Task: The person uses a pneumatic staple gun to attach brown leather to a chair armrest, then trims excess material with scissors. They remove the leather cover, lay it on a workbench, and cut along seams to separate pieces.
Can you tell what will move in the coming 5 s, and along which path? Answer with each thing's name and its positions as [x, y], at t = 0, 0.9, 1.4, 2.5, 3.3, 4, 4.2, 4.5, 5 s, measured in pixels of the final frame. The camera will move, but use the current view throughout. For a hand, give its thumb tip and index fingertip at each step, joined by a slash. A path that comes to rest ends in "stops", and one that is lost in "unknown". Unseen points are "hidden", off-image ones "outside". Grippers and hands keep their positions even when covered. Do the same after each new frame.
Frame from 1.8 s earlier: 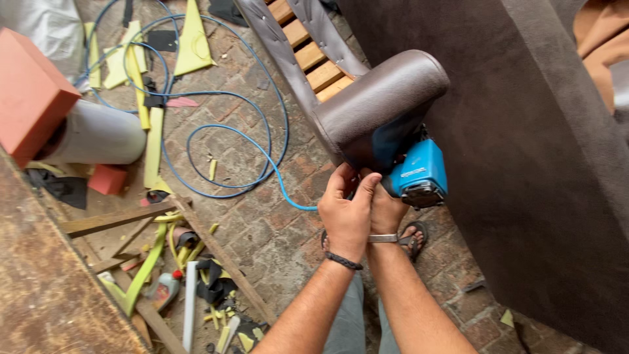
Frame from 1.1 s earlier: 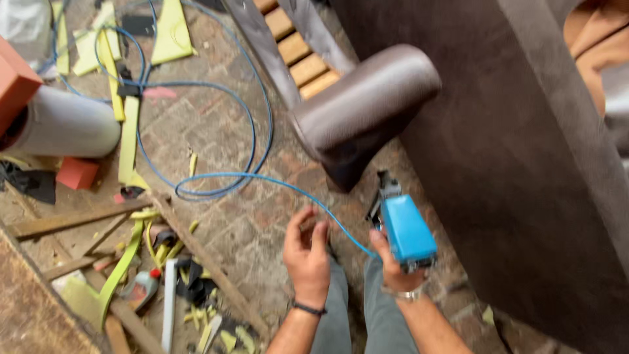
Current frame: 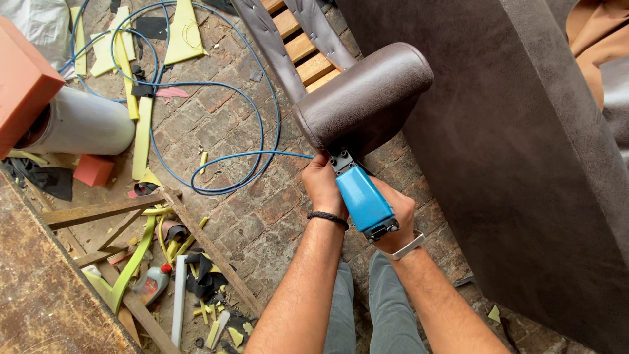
blue pneumatic staple gun: [362, 200] [414, 172] [427, 145] [430, 145] [453, 225] [466, 275] [430, 293] [386, 302] outside
leather-covered wooden armrest: [332, 84] [304, 71] [308, 72] [306, 73] [266, 62] stops
left hand: [333, 158]/[340, 150] [344, 142]/[342, 141] [335, 141]/[336, 141] [331, 146]/[333, 146] [311, 250]/[313, 245] [282, 297]/[284, 284] [252, 279]/[256, 268] [229, 285]/[233, 272] [293, 320]/[247, 270]
right hand: [358, 198]/[364, 175] [370, 193]/[375, 195] [377, 170]/[383, 171] [380, 169]/[385, 178] [437, 221]/[424, 215] [464, 185]/[447, 204] [450, 190]/[430, 208] [435, 182]/[411, 199] [255, 199]/[247, 182]

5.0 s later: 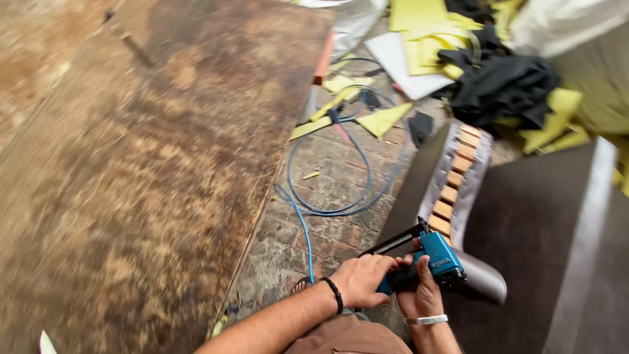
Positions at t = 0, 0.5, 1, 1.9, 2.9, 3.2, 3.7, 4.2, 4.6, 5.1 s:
blue pneumatic staple gun: [418, 261] [272, 224] [139, 206] [121, 230] stops
large brass-handled scissors: [46, 343] [46, 343] [46, 343] [94, 306] [422, 277] [435, 281] [440, 290] [454, 298] [436, 281] [465, 291]
left hand: [390, 301]/[392, 267] [312, 246]/[295, 223] [190, 224]/[181, 225] [126, 307]/[118, 309] [374, 259]/[381, 245] [382, 263]/[387, 250] [398, 281]/[403, 269] [404, 280]/[408, 269] [395, 264]/[395, 253] [395, 250]/[399, 248]
right hand: [427, 257]/[415, 241] [306, 208]/[297, 202] [279, 226]/[276, 225] [274, 241]/[273, 237] [386, 255]/[388, 254] [398, 269]/[401, 262] [405, 275]/[401, 280] [415, 281]/[414, 280] [418, 310]/[410, 295] [469, 331]/[475, 319]

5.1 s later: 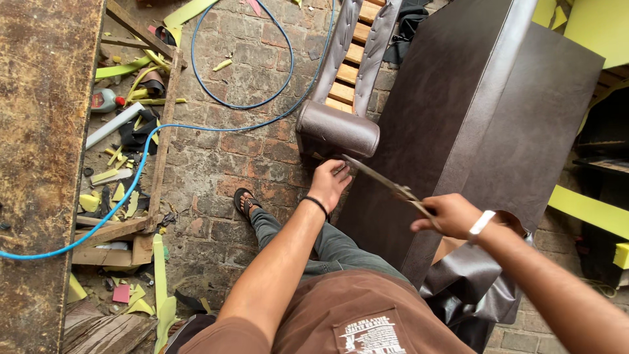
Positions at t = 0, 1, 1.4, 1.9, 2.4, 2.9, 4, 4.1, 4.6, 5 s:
large brass-handled scissors: [395, 188] [388, 166] [380, 161] [369, 156] [361, 160] [372, 202] [212, 194] [179, 200] [63, 278] [35, 297]
small brown leather scrap: hidden hidden hidden hidden [319, 163] [277, 150] stops
left hand: [340, 162]/[345, 160] [359, 169]/[356, 173] [348, 167]/[333, 163] [317, 140]/[319, 145] [311, 159]/[304, 153] [329, 168]/[352, 130] [229, 173]/[233, 178] [197, 179]/[200, 182] [83, 264]/[65, 270] [93, 212]/[66, 206]
right hand: [410, 229]/[420, 217] [399, 191]/[415, 191] [390, 187]/[410, 189] [380, 179]/[396, 185] [372, 192]/[391, 190] [373, 227]/[391, 236] [263, 217]/[266, 207] [259, 208]/[260, 197] [244, 205]/[251, 195] [261, 178]/[269, 170]

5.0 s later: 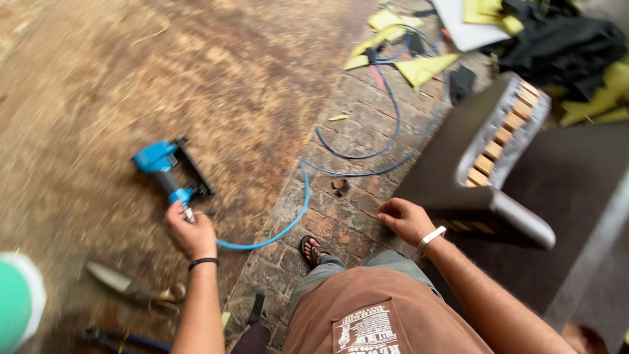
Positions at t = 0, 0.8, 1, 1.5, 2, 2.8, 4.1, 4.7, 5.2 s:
leather-covered wooden armrest: [479, 167] [474, 160] [469, 154] [479, 145] [486, 152] [499, 128] [522, 151] [508, 81] [508, 81]
brown leather cover: [585, 339] [585, 339] [585, 339] [585, 339] [585, 339] [585, 339] [585, 339] [585, 339] outside
left hand: [198, 214]/[179, 204] [381, 169]/[380, 165] [410, 170]/[409, 165] [410, 167]/[408, 166] [400, 147]/[398, 148] [396, 144]/[394, 145] [418, 126]/[416, 128] [503, 183]/[500, 186] [520, 214]/[516, 210]
right hand: [380, 217]/[384, 210] [490, 211]/[460, 211] [485, 202]/[457, 202] [493, 212]/[473, 211] [511, 225]/[495, 224] [560, 189]/[530, 187] [517, 222]/[505, 228] [485, 304]/[475, 307] [464, 343]/[453, 345]

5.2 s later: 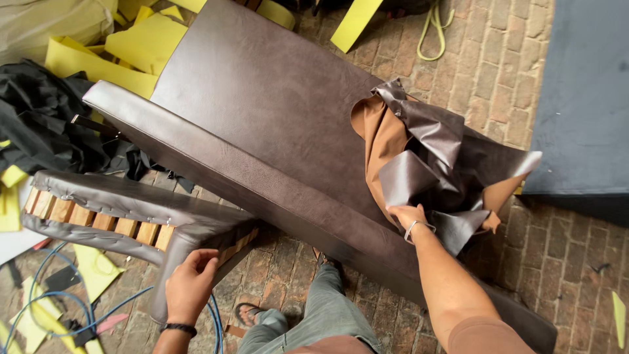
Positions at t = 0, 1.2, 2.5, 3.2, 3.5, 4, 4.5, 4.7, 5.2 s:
brown leather cover: [432, 162] [139, 282] outside outside outside outside outside outside outside
left hand: [216, 255]/[215, 249] outside outside outside outside outside outside outside outside
right hand: [389, 205]/[394, 208] [302, 193]/[292, 206] outside outside outside outside outside outside outside

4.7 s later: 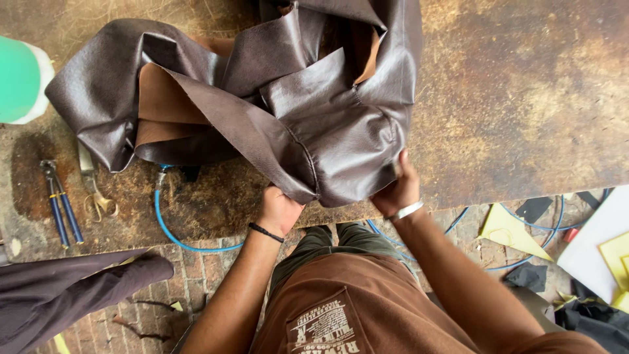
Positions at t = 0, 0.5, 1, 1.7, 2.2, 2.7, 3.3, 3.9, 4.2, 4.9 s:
brown leather cover: [265, 103] [266, 103] [268, 107] [268, 107] [281, 101] [288, 89] [296, 74] [296, 79] [331, 97] [310, 101]
left hand: [292, 177]/[303, 169] [285, 180]/[299, 170] [290, 170]/[290, 164] [281, 184]/[280, 181] [176, 180]/[172, 176] [177, 130]/[136, 103] [225, 125]/[224, 121] [276, 189]/[284, 170] [232, 115]/[234, 109] [239, 121]/[256, 122]
right hand: [404, 150]/[374, 155] [337, 190]/[334, 191] [353, 200]/[351, 205] [310, 182]/[312, 155] [316, 184]/[321, 157] [333, 184]/[333, 174] [405, 143]/[408, 138] [300, 158]/[310, 131] [390, 209]/[370, 202] [315, 239]/[323, 203]

